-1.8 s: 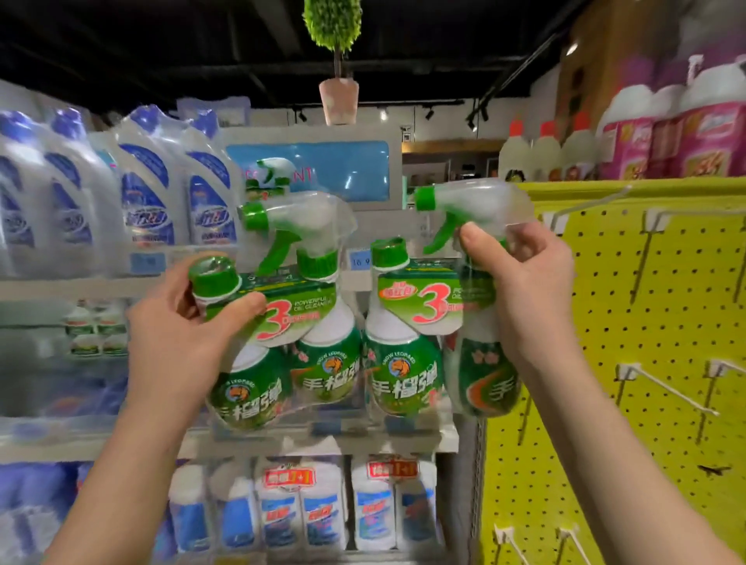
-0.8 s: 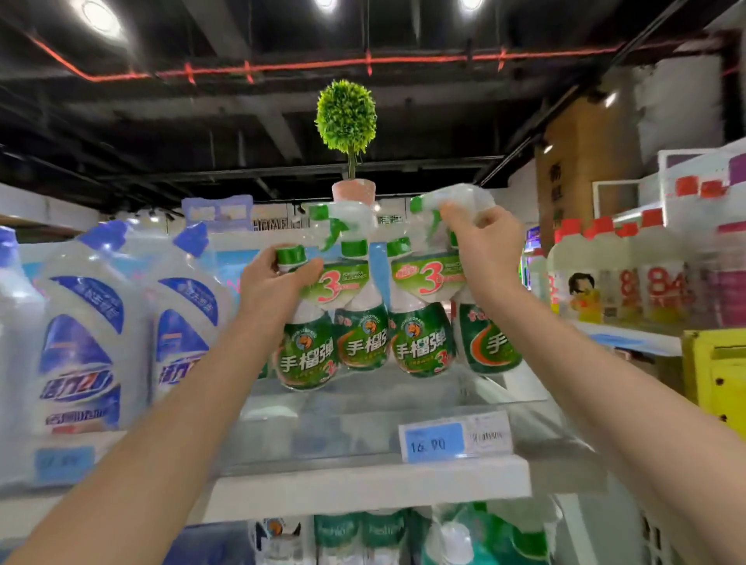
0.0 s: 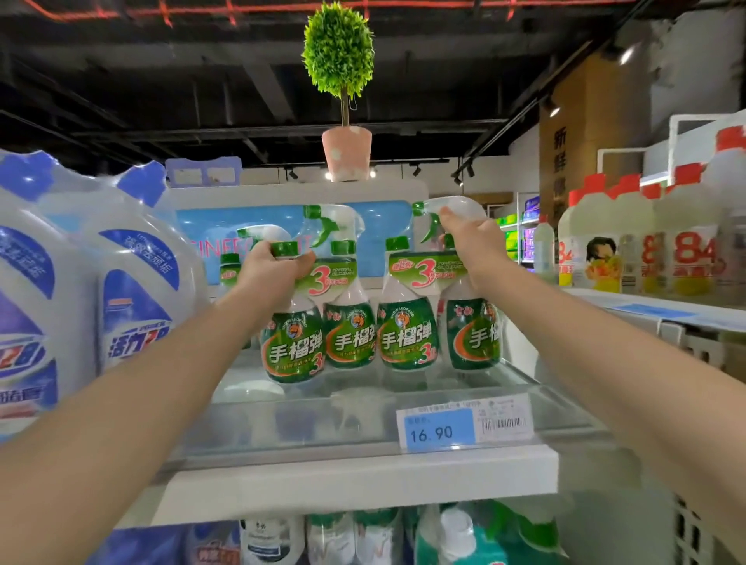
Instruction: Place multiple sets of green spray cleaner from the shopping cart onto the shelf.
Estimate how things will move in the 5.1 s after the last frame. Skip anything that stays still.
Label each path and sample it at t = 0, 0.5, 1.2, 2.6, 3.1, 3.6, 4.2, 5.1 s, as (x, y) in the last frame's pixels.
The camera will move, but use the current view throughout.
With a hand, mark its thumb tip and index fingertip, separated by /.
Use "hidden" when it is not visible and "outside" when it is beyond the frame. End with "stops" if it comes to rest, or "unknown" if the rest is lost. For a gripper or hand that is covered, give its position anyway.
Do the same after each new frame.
green spray cleaner twin pack: (321, 301) (319, 304) (321, 296) (346, 289) (343, 289) (343, 289) (342, 286) (347, 390)
green spray cleaner twin pack: (437, 294) (438, 295) (430, 289) (433, 285) (429, 286) (426, 281) (425, 282) (507, 383)
left hand: (315, 252)/(300, 253) (325, 316)/(296, 293) (314, 311)/(294, 304) (334, 304)/(310, 283) (335, 298)/(320, 287) (340, 304)/(319, 282) (352, 303)/(330, 289) outside
right hand: (441, 205)/(450, 227) (444, 314)/(465, 285) (442, 322)/(459, 293) (443, 307)/(461, 285) (417, 310)/(423, 271) (419, 321)/(388, 279) (421, 327)/(412, 292) outside

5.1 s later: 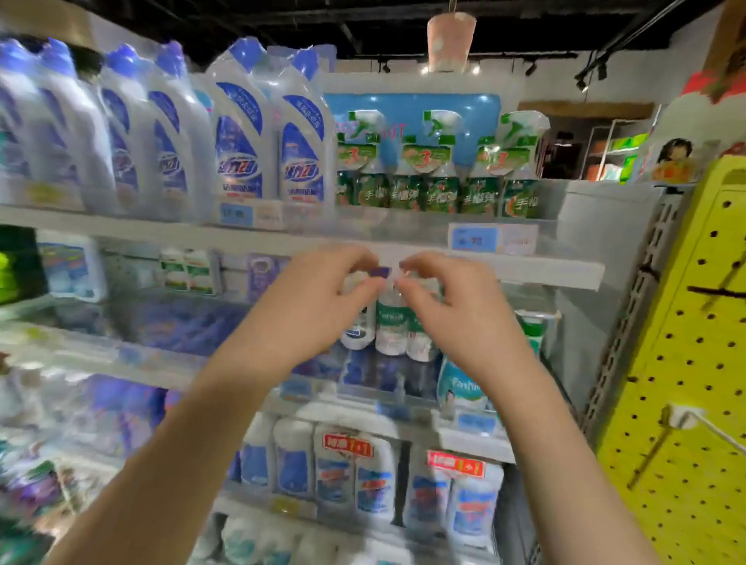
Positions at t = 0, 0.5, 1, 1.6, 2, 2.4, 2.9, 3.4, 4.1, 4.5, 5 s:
left hand: (384, 273)/(382, 258) outside outside unknown
right hand: (395, 274)/(395, 264) outside outside outside outside outside outside outside outside outside outside

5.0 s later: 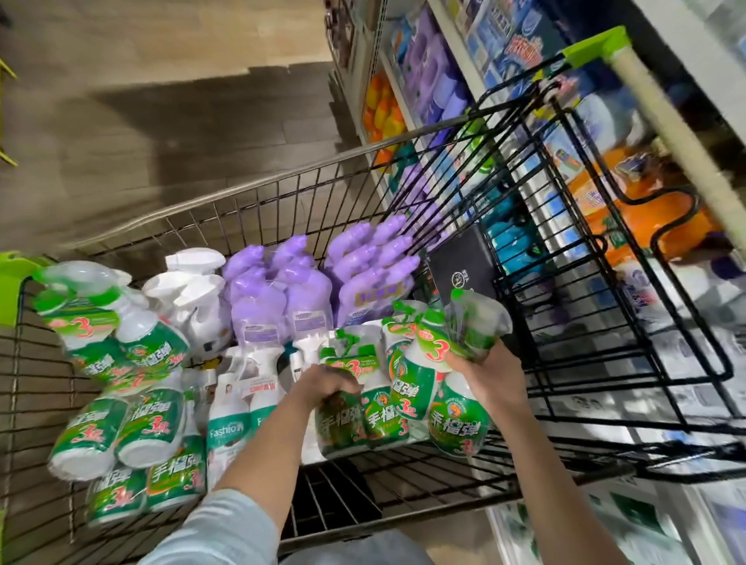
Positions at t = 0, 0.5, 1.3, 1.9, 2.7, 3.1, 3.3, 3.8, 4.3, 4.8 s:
green spray cleaner twin pack: (445, 373) (447, 378) (489, 386) outside outside outside outside outside hidden hidden
green spray cleaner twin pack: (357, 394) (362, 401) (305, 350) outside outside outside outside outside hidden hidden
left hand: (363, 395)/(357, 385) (355, 386)/(341, 388) (311, 342)/(266, 336) outside outside outside outside outside unknown
right hand: (442, 352)/(467, 342) (441, 368)/(462, 364) (496, 377)/(525, 374) outside outside outside outside unknown

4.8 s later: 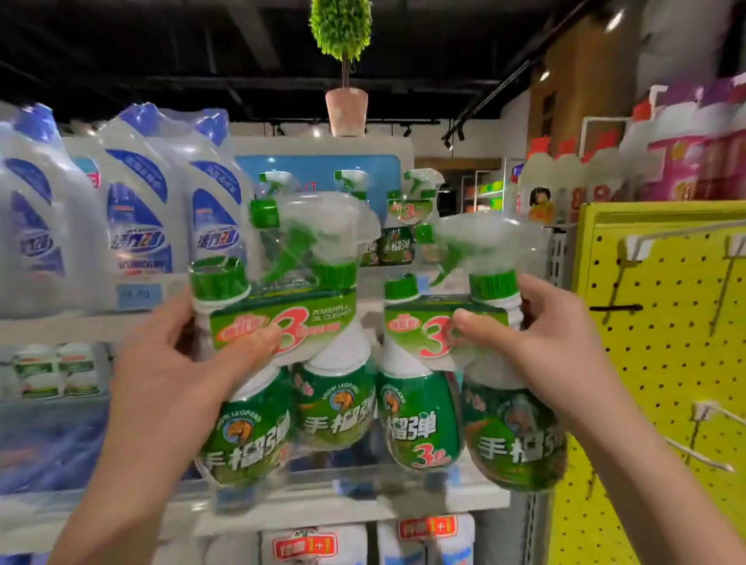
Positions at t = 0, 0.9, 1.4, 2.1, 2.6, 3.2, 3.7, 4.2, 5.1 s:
green spray cleaner twin pack: (469, 361) (420, 183) (417, 219) (415, 220) (417, 224) (417, 223) (416, 224) (416, 225) (394, 211)
green spray cleaner twin pack: (291, 350) (323, 187) (334, 217) (330, 224) (335, 226) (341, 225) (341, 225) (341, 226) (329, 212)
left hand: (294, 349)/(264, 303) (327, 152)/(311, 156) (334, 186)/(318, 195) (332, 250)/(302, 225) (332, 247)/(307, 235) (335, 245)/(318, 232) (337, 243)/(317, 229) (337, 250)/(316, 233) (325, 253)/(322, 254)
right hand: (451, 319)/(461, 300) (399, 148)/(413, 139) (409, 195)/(427, 188) (415, 245)/(438, 225) (427, 245)/(442, 228) (426, 243)/(442, 230) (425, 245)/(442, 226) (426, 245)/(444, 228) (364, 246)/(356, 248)

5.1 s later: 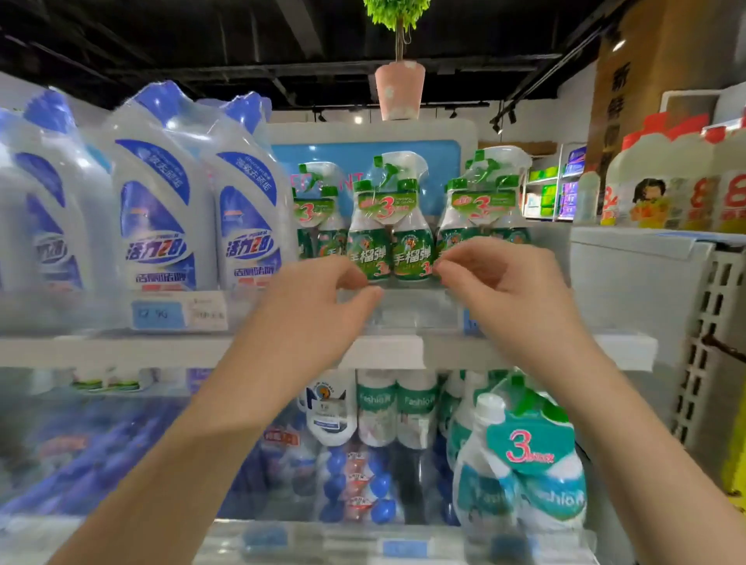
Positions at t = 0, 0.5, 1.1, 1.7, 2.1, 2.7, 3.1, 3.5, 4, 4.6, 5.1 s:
left hand: (382, 274)/(377, 273) outside unknown
right hand: (434, 265)/(424, 268) outside outside outside unknown

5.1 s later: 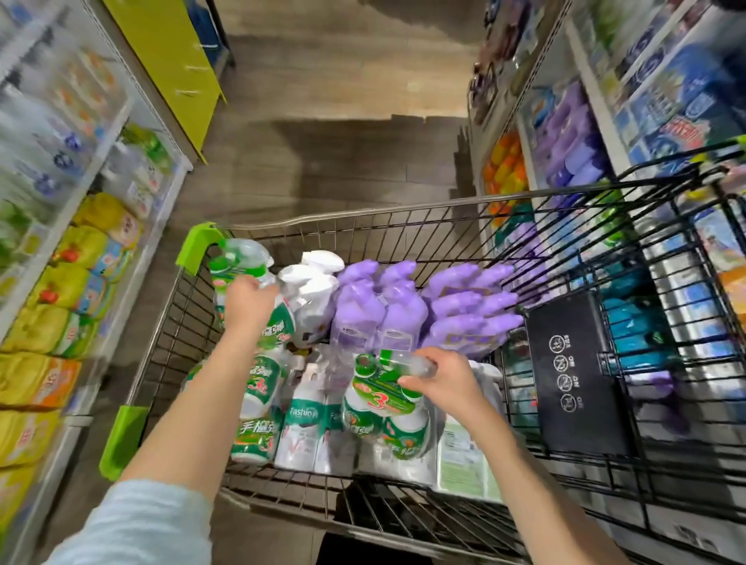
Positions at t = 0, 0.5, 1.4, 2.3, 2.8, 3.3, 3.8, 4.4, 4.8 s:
green spray cleaner twin pack: (388, 402) (388, 395) (385, 397) (448, 395) (667, 502) outside outside outside hidden
green spray cleaner twin pack: (251, 294) (250, 293) (265, 305) (317, 327) (464, 356) outside outside outside outside
left hand: (274, 286)/(269, 291) (280, 272)/(219, 279) (265, 298)/(248, 287) (318, 339)/(281, 335) (494, 420)/(474, 366) outside outside outside unknown
right hand: (395, 379)/(407, 360) (395, 371)/(410, 353) (406, 372)/(411, 356) (461, 397)/(479, 373) outside unknown

